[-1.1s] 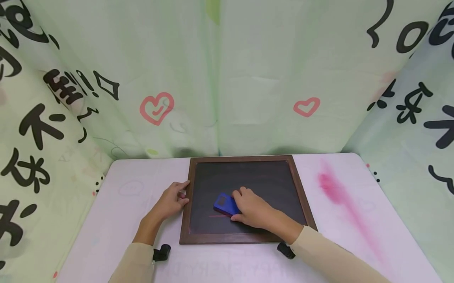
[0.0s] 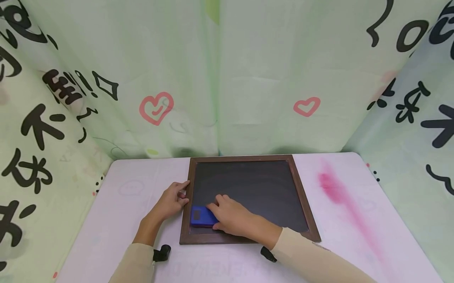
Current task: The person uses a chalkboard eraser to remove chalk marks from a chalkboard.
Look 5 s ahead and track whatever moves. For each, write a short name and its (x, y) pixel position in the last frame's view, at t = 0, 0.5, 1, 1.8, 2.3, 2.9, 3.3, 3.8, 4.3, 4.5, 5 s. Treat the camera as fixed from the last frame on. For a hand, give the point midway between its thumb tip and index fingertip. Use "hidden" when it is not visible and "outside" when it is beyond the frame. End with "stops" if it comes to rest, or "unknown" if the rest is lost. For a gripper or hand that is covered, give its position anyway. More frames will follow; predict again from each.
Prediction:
blue chalkboard eraser: (205, 217) (227, 216) (258, 214) (281, 208) (263, 207) (221, 212) (203, 219) (205, 219) (241, 208) (252, 206) (269, 203)
right hand: (216, 214) (237, 214) (267, 212) (289, 207) (271, 206) (230, 211) (213, 217) (217, 216) (250, 207) (261, 204) (277, 201)

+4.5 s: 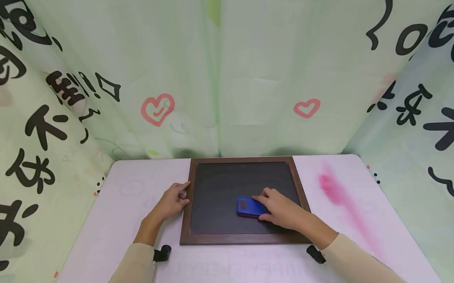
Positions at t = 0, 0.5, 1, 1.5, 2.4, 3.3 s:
blue chalkboard eraser: (252, 208) (269, 204) (281, 203) (282, 203) (298, 179) (333, 177)
right hand: (261, 205) (277, 202) (289, 202) (290, 202) (306, 181) (341, 181)

